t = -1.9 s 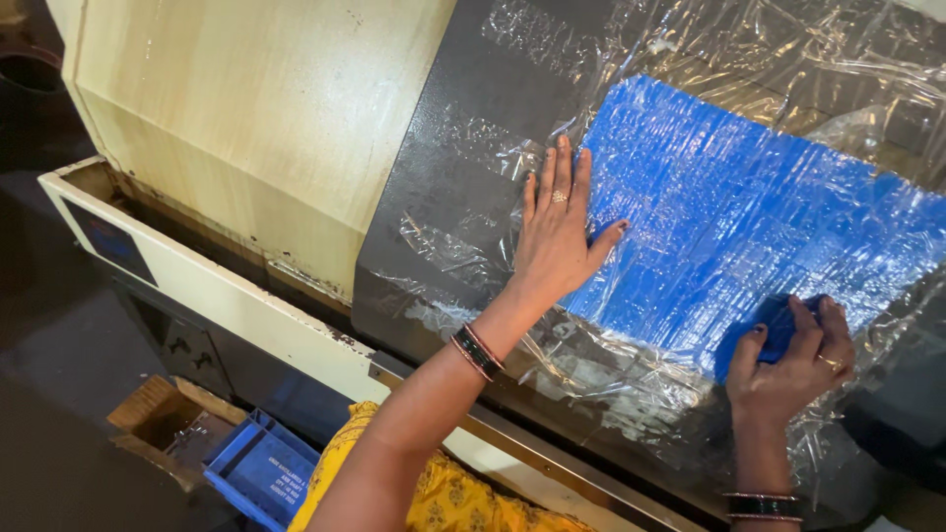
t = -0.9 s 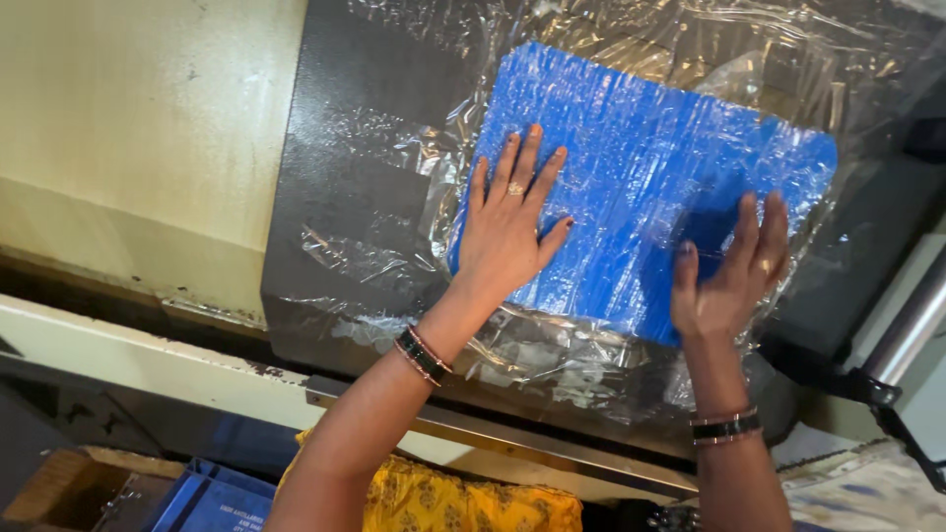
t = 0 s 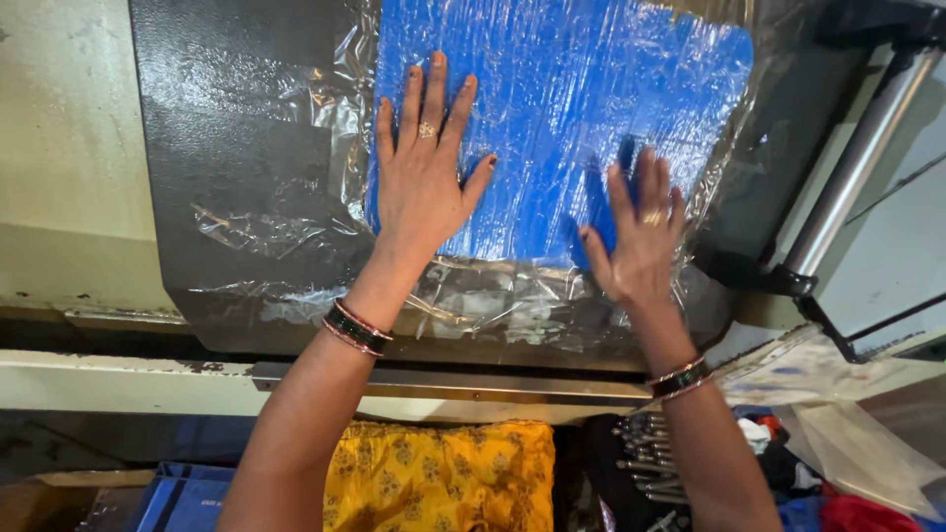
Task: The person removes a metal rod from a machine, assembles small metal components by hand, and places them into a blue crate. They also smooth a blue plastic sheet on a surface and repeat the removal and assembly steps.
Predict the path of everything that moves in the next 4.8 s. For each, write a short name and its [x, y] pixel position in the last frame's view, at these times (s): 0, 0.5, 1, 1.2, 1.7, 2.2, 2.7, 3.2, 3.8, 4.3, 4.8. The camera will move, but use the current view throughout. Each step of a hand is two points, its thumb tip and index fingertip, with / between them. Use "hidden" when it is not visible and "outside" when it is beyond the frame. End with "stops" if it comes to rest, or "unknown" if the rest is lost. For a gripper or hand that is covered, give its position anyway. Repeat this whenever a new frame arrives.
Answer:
left hand: [492, 155]/[468, 77] [489, 204]/[484, 132] [436, 268]/[426, 260] [434, 270]/[428, 256] [430, 262]/[417, 255] [438, 271]/[419, 264] [434, 262]/[406, 253] [421, 243]/[404, 241] [421, 253]/[422, 240] [481, 253]/[498, 217] [491, 230]/[501, 177]
right hand: [588, 219]/[625, 158] [585, 234]/[611, 180] [590, 234]/[609, 180] [587, 238]/[609, 180] [584, 238]/[610, 180] [584, 240]/[608, 182] [562, 260]/[611, 184] [563, 261]/[610, 185] [563, 257]/[609, 183] [582, 241]/[612, 179] [536, 234]/[564, 180]

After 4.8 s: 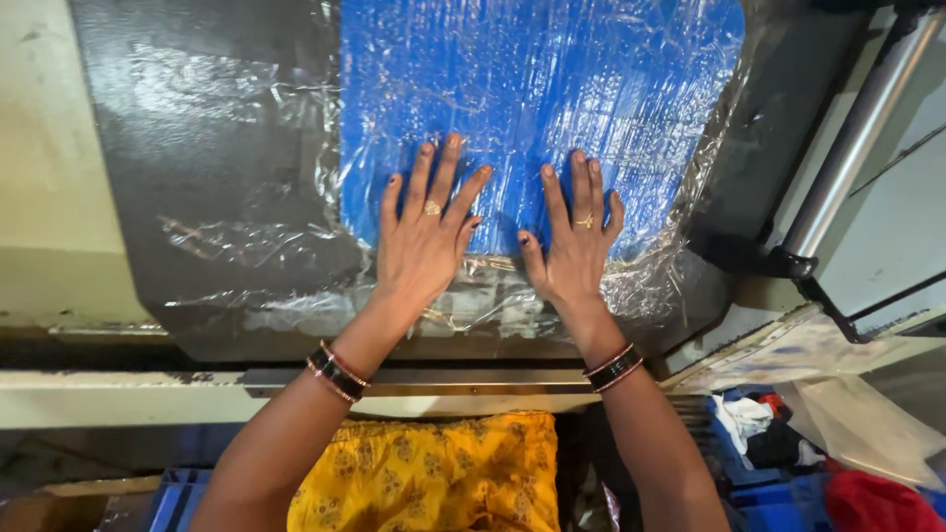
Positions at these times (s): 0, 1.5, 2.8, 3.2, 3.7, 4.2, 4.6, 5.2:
left hand: [477, 222]/[484, 167] [461, 203]/[458, 142] [458, 201]/[454, 139] [445, 171]/[440, 104] [465, 166]/[464, 96] [470, 168]/[467, 97] [472, 172]/[471, 104] unknown
right hand: [523, 225]/[550, 166] [524, 220]/[549, 163] [591, 215]/[618, 162] [589, 213]/[616, 161] [591, 215]/[619, 162] stops

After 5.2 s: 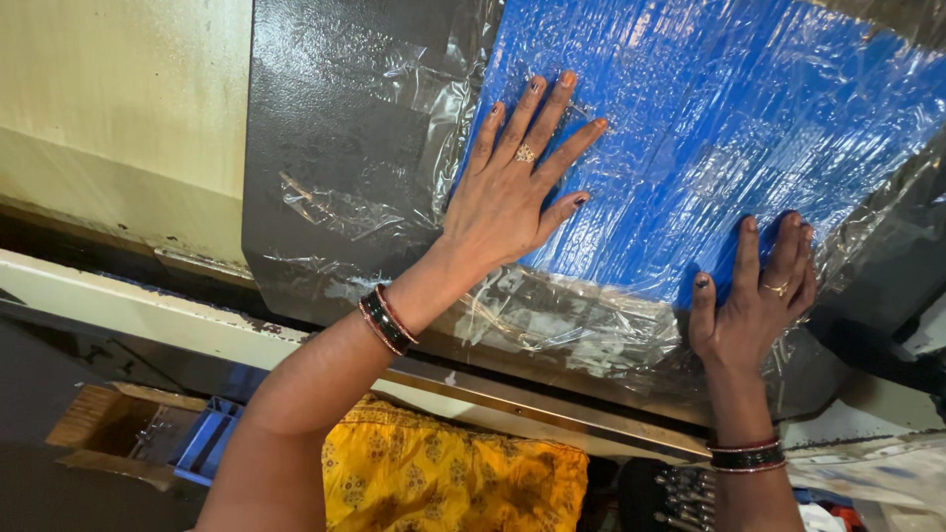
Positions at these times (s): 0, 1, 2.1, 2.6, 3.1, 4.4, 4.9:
right hand: [704, 273]/[752, 217] [707, 274]/[756, 219] [702, 265]/[750, 213] [703, 264]/[749, 212] [703, 264]/[749, 213] [697, 268]/[746, 219] [811, 292]/[870, 227]

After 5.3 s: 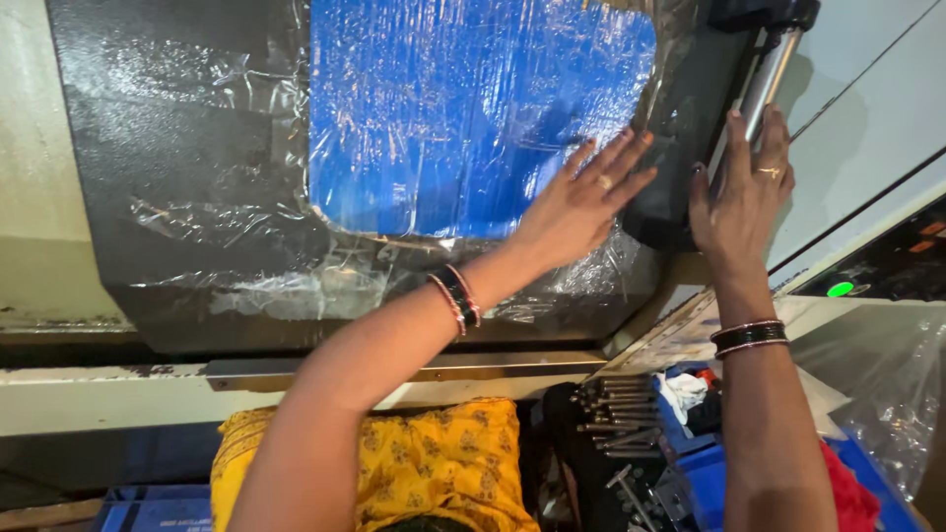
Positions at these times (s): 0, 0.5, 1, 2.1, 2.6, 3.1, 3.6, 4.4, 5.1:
sliding machine door with blue sheet: [466, 111] [466, 111] [466, 111] [466, 111] [454, 108] [449, 114] [539, 139] [817, 201] [817, 201]
shiny machined metal rod: hidden hidden hidden hidden hidden hidden hidden [785, 198] [756, 121]
small metal rod clamp: hidden hidden hidden hidden hidden hidden hidden [762, 195] [732, 119]
left hand: [607, 222]/[651, 162] [673, 265]/[689, 196] [670, 274]/[682, 200] [702, 275]/[697, 235] [710, 270]/[711, 216] [684, 261]/[673, 224] [661, 238]/[642, 221] [790, 254]/[783, 244] [772, 88]/[762, 85]
right hand: [696, 172]/[735, 117] [722, 143]/[736, 93] [724, 158]/[743, 103] [705, 157]/[720, 126] [675, 190]/[699, 152] [680, 281]/[684, 242] outside outside outside

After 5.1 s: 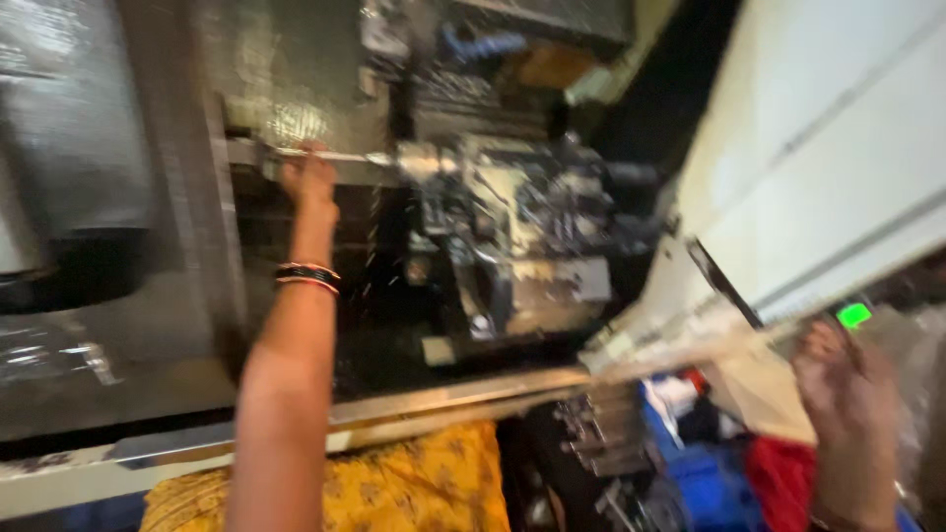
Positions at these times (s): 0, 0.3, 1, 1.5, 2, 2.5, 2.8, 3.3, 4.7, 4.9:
shiny machined metal rod: [328, 155] [408, 229] outside outside stops
dull metal rod: hidden hidden hidden [747, 510] [510, 308] [446, 256] [448, 256] [455, 265] [470, 276] [470, 276]
small metal rod clamp: [270, 155] [371, 220] [604, 380] [767, 491] [467, 265] [393, 231] [392, 233] [391, 240] stops
left hand: [315, 89]/[294, 85] [414, 204]/[407, 193] outside outside/[745, 507] [512, 282]/[503, 269] [448, 223]/[424, 213] [448, 224]/[423, 213] [459, 208]/[447, 206] [500, 230]/[495, 228] [545, 332]/[529, 292]
right hand: [858, 323]/[844, 320] [747, 512]/[729, 482] outside [758, 488]/[767, 467] [939, 419]/[938, 420] outside outside/[938, 403] outside outside outside

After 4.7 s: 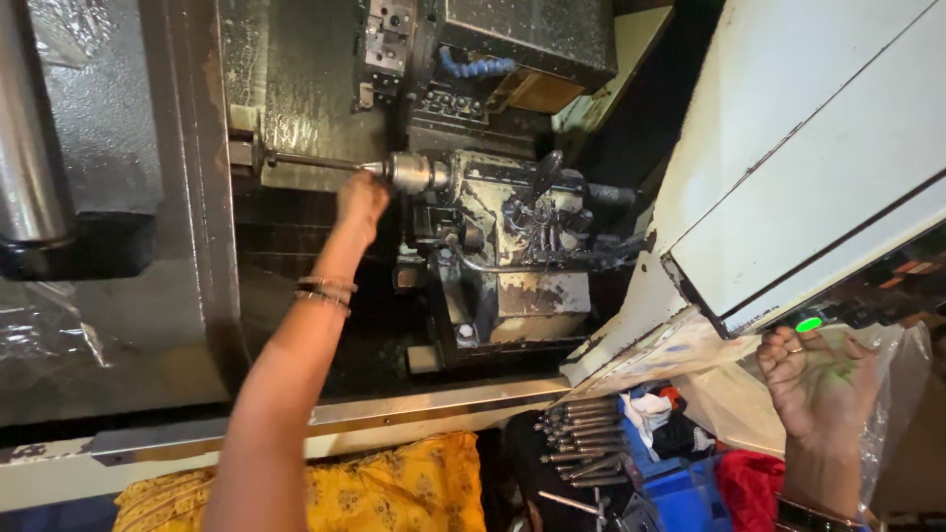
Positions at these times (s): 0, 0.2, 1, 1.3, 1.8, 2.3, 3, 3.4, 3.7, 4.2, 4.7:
sliding machine door with blue sheet: [89, 207] [89, 207] [161, 207] [190, 214] [354, 224] [404, 241] stops
shiny machined metal rod: [568, 502] [568, 502] [568, 502] [568, 502] [568, 502] [584, 497] [573, 507] [656, 516] [659, 531] [658, 531] [568, 518]
flat metal gauge plate: hidden hidden hidden hidden hidden hidden [651, 521] [651, 521] [651, 521] outside [553, 531]
left hand: [376, 147]/[375, 148] [357, 191]/[347, 154] [110, 244]/[145, 244] [321, 262]/[326, 246] [623, 288]/[596, 248] [595, 495]/[607, 462] [575, 514]/[572, 502] outside outside outside [532, 518]/outside
right hand: [848, 340]/[811, 346] [829, 336]/[807, 340] [836, 334]/[803, 341] [842, 332]/[810, 345] [590, 482]/[587, 469] [597, 502]/[594, 489] [591, 499]/[585, 491] [648, 503]/[649, 510] outside/[656, 525] outside/[664, 526] [556, 529]/[557, 523]

